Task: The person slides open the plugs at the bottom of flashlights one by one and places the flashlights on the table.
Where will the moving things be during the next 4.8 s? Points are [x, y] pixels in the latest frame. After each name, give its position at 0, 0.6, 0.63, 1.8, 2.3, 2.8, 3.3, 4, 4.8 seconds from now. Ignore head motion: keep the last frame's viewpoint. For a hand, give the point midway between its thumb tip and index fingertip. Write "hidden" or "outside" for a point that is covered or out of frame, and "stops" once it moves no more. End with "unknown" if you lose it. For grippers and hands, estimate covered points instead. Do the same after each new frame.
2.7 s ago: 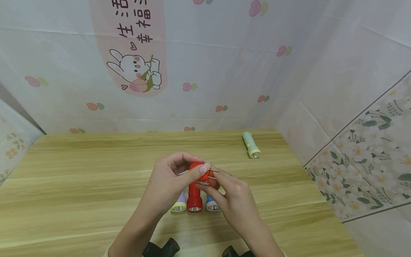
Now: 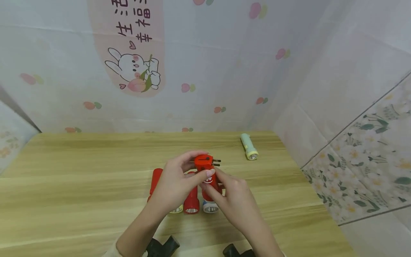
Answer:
red flashlight with white flower logo and white rim: [208, 176] [217, 180] [217, 180] [231, 188] [230, 189] [230, 191] [228, 193] [226, 195] [225, 194]
left hand: [213, 163] [221, 164] [222, 164] [235, 173] [232, 177] [230, 182] stops
right hand: [204, 183] [215, 186] [216, 186] [231, 192] [233, 193] [232, 195] [231, 196] [229, 199] [228, 200]

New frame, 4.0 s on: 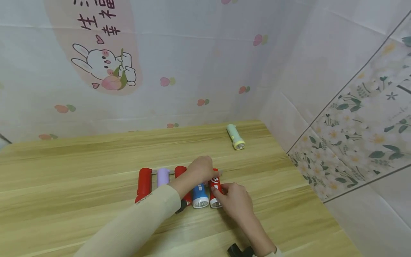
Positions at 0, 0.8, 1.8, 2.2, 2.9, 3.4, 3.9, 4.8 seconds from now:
left hand: [218, 177] [216, 175] [221, 162] [226, 153] [232, 146] [230, 141] [229, 139] [231, 129]
right hand: [217, 192] [215, 193] [227, 175] [240, 157] [244, 143] [241, 143] [235, 147] [234, 142]

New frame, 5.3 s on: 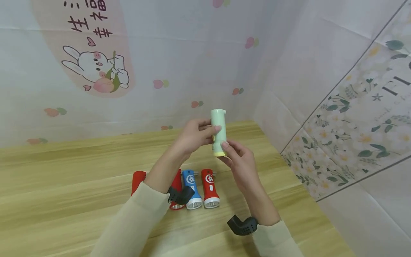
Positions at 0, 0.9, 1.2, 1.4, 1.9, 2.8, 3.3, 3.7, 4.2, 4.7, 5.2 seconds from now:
pale green flashlight with yellow rim: [219, 133] [199, 158] [195, 163] [192, 166] [186, 170] [178, 176] [179, 175] [178, 176] [177, 179] stops
left hand: [221, 126] [200, 142] [200, 149] [197, 152] [190, 157] [179, 159] [177, 159] [178, 160] stops
right hand: [223, 142] [201, 167] [197, 173] [194, 177] [186, 179] [177, 184] [179, 182] [178, 183] [176, 187] stops

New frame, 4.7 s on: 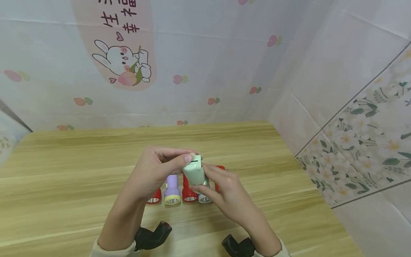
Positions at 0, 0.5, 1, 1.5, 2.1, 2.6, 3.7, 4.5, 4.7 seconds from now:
pale green flashlight with yellow rim: [196, 173] [196, 173] [195, 175] [195, 175] [195, 174] [195, 174] [197, 171] [219, 172] [224, 172]
left hand: [195, 158] [198, 157] [197, 159] [197, 159] [199, 159] [201, 159] [202, 156] [224, 151] [231, 152]
right hand: [193, 179] [194, 180] [193, 185] [194, 187] [194, 187] [194, 186] [195, 180] [216, 175] [221, 173]

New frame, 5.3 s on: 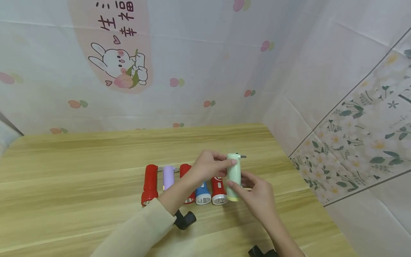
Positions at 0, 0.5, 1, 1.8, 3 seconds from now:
pale green flashlight with yellow rim: [234, 176] [235, 184] [236, 185] [236, 189] [232, 197]
left hand: [235, 162] [238, 179] [238, 176] [238, 178] [237, 181]
right hand: [232, 178] [235, 185] [236, 187] [234, 190] [241, 195]

